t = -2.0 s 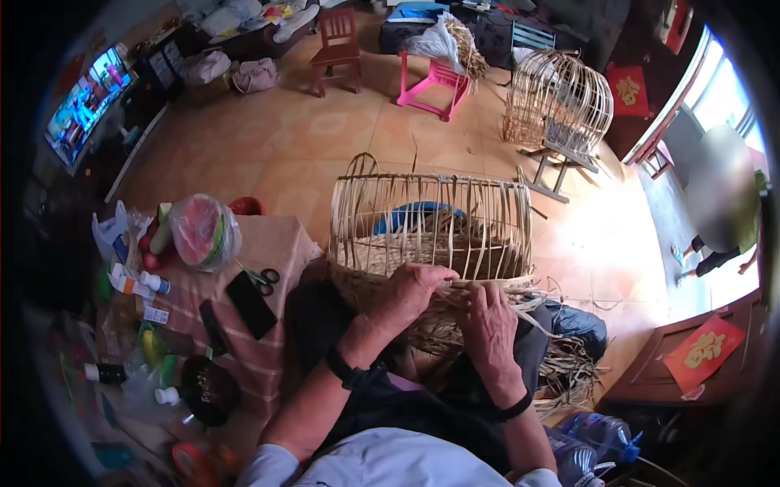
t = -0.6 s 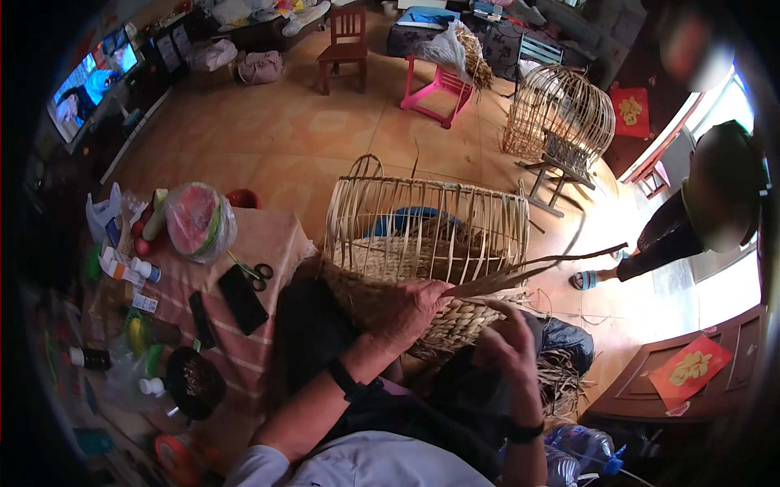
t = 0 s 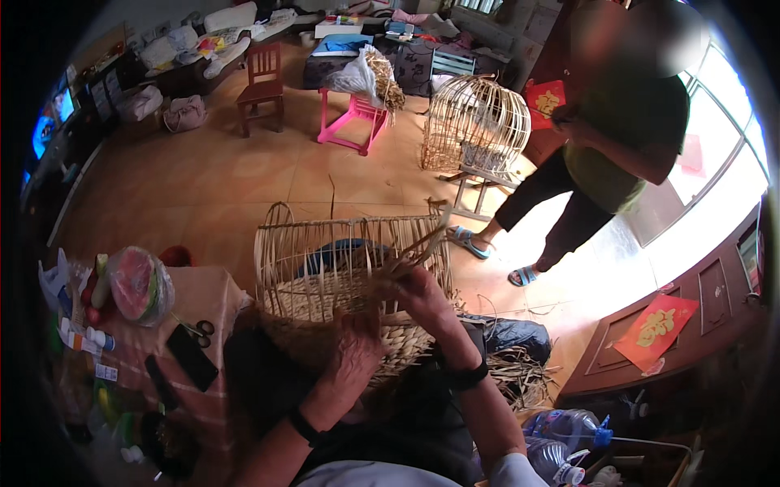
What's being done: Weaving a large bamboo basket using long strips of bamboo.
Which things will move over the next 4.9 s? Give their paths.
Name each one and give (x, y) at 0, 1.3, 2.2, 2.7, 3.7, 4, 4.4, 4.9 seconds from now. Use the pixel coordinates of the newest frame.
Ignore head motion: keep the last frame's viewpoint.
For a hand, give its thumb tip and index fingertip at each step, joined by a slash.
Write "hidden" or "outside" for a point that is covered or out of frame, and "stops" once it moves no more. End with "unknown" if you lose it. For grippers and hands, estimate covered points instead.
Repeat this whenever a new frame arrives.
left hand: (382, 349)/(373, 299) (380, 335)/(381, 321) (381, 336)/(393, 316) (381, 317)/(392, 305) (379, 338)/(392, 309) (380, 334)/(390, 316) (389, 323)/(388, 315) (390, 332)/(390, 299)
right hand: (384, 279)/(379, 278) (414, 306)/(417, 301) (404, 327)/(413, 330) (494, 331)/(477, 338) (404, 351)/(410, 344) (431, 358)/(422, 367) (407, 334)/(410, 320) (403, 277)/(400, 279)

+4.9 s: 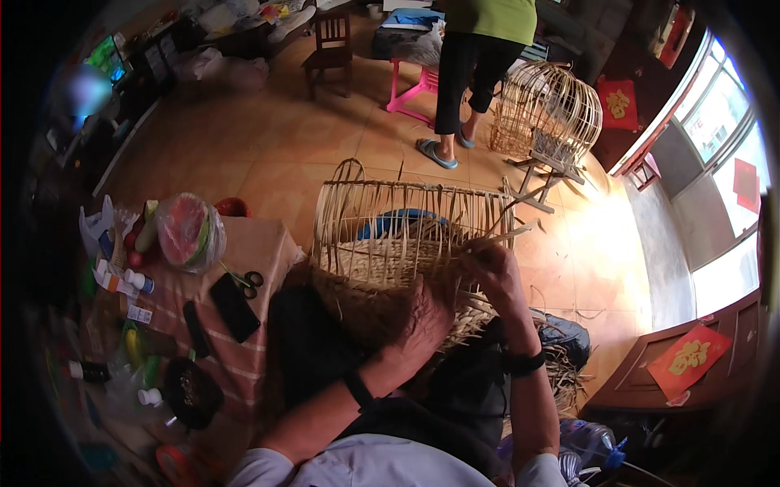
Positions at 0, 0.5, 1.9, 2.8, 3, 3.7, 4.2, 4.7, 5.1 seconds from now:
large half-woven bamboo basket: (413, 261) (413, 260) (418, 261) (407, 255) (413, 257) (403, 256) (405, 265) (419, 268) (439, 261)
left hand: (443, 309)/(450, 275) (449, 314)/(450, 287) (445, 305)/(453, 289) (450, 303)/(455, 294) (452, 307)/(455, 296) (446, 302)/(447, 300) (392, 318)/(392, 298) (395, 299)/(407, 287) (375, 290)/(379, 275)
right hand: (468, 253)/(463, 255) (462, 284)/(463, 265) (483, 308)/(494, 303) (557, 319)/(557, 313) (532, 340)/(528, 345) (469, 302)/(473, 294) (428, 309)/(431, 300) (462, 322)/(467, 312) (457, 333)/(461, 322)

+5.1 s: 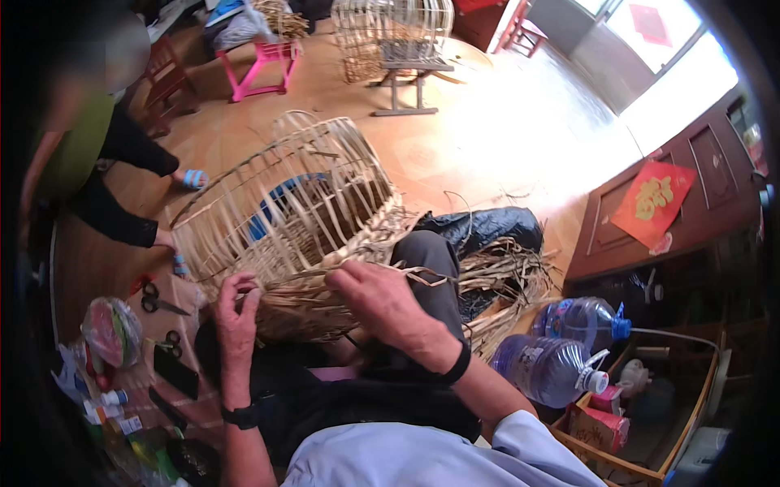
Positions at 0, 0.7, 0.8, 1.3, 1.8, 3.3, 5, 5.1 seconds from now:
large half-woven bamboo basket: (292, 231) (299, 222) (296, 222) (297, 223) (298, 228) (262, 250) (271, 251) (270, 251)
long dried weaving strip: hidden hidden hidden (481, 282) (506, 264) (353, 267) (340, 272) (338, 272)
left hand: (256, 292)/(250, 276) (227, 296)/(214, 280) (224, 301)/(210, 283) (225, 304)/(214, 288) (238, 300)/(232, 283) (277, 283)/(270, 274) (277, 289)/(283, 278) (278, 290)/(284, 279)
right hand: (347, 295)/(343, 282) (446, 316)/(449, 305) (438, 317)/(438, 303) (443, 304)/(446, 300) (525, 260)/(528, 256) (284, 277)/(286, 267) (323, 312)/(309, 294) (322, 313)/(310, 296)

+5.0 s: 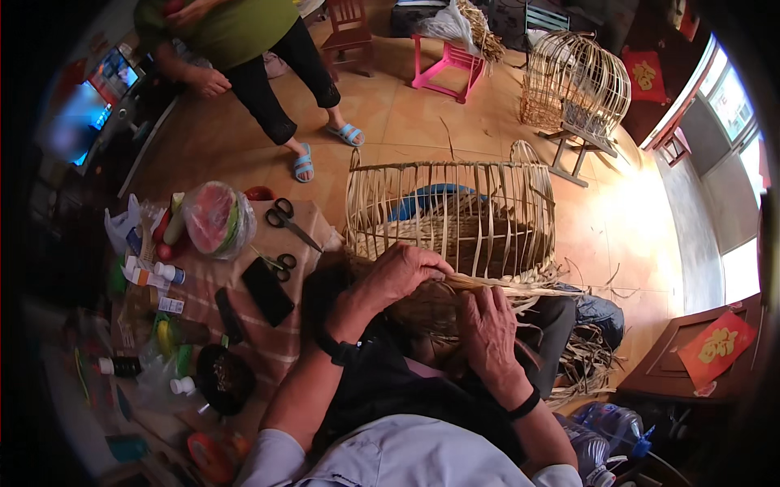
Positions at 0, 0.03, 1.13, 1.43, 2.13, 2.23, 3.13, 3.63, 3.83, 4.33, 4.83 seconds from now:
large half-woven bamboo basket: (450, 241) (449, 241) (443, 241) (446, 245) (448, 242) (448, 242) (450, 241) (450, 239) (451, 238) (467, 236) (469, 229)
left hand: (437, 275)/(447, 268) (437, 276)/(447, 270) (446, 277)/(443, 265) (442, 277)/(441, 265) (455, 303)/(449, 260) (453, 300)/(447, 269) (447, 300)/(449, 269) (436, 283)/(458, 264) (437, 276)/(454, 262) (432, 268)/(439, 263) (403, 268)/(401, 251)
right hand: (464, 314)/(463, 294) (464, 314)/(464, 296) (617, 343)/(612, 339) (468, 283)/(473, 278) (459, 265)/(455, 250) (456, 273)/(454, 260) (492, 273)/(498, 262) (499, 262)/(494, 265) (498, 271)/(494, 282) (601, 292)/(591, 305) (559, 353)/(557, 356)

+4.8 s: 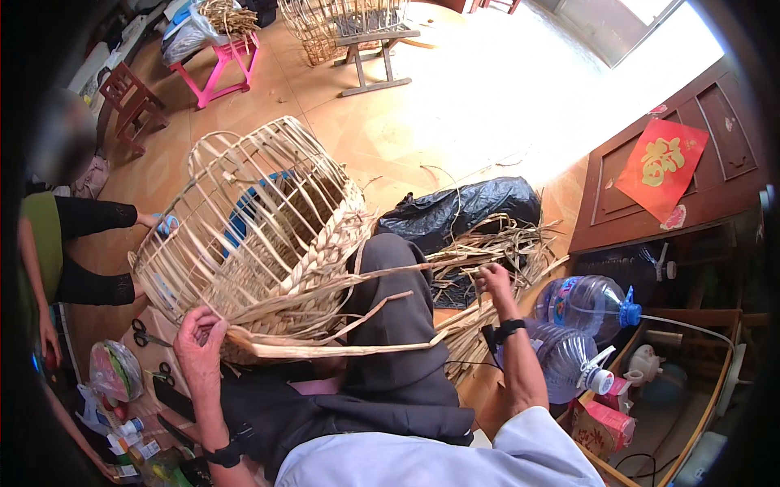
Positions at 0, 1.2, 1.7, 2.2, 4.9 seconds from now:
large half-woven bamboo basket: (253, 241) (245, 253) (225, 281) (222, 287) (230, 276)
long dried weaving strip: (494, 258) (489, 254) (324, 297) (320, 310) hidden
left hand: (216, 326)/(206, 312) (234, 320)/(228, 308) (241, 307)/(236, 296) (243, 308)/(230, 295) (273, 298)/(257, 283)
right hand: (474, 265)/(474, 268) (494, 219)/(495, 213) (269, 302)/(267, 289) (254, 320)/(252, 303) (296, 337)/(284, 319)

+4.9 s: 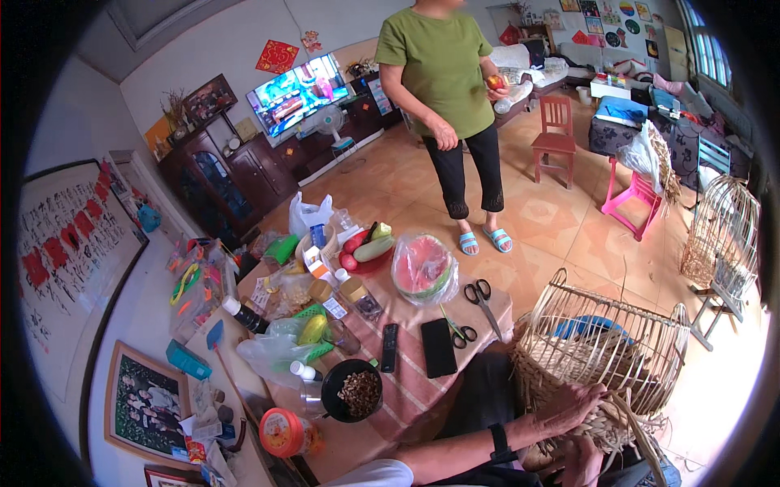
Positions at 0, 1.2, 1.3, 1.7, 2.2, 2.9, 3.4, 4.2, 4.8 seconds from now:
left hand: (591, 405)/(602, 390) (595, 418)/(606, 394) (594, 419)/(601, 396) (593, 416)/(604, 397) (590, 411)/(601, 396) (587, 414)/(606, 389) (599, 410)/(603, 396) (609, 399)/(606, 395) (608, 403)/(606, 403)
right hand: (583, 437)/(588, 422) (629, 385)/(630, 380) (622, 395)/(623, 391) (619, 392)/(621, 396) (619, 395)/(622, 381) (649, 380)/(654, 378) (617, 424)/(622, 420) (607, 442)/(605, 436) (628, 476)/(625, 473)

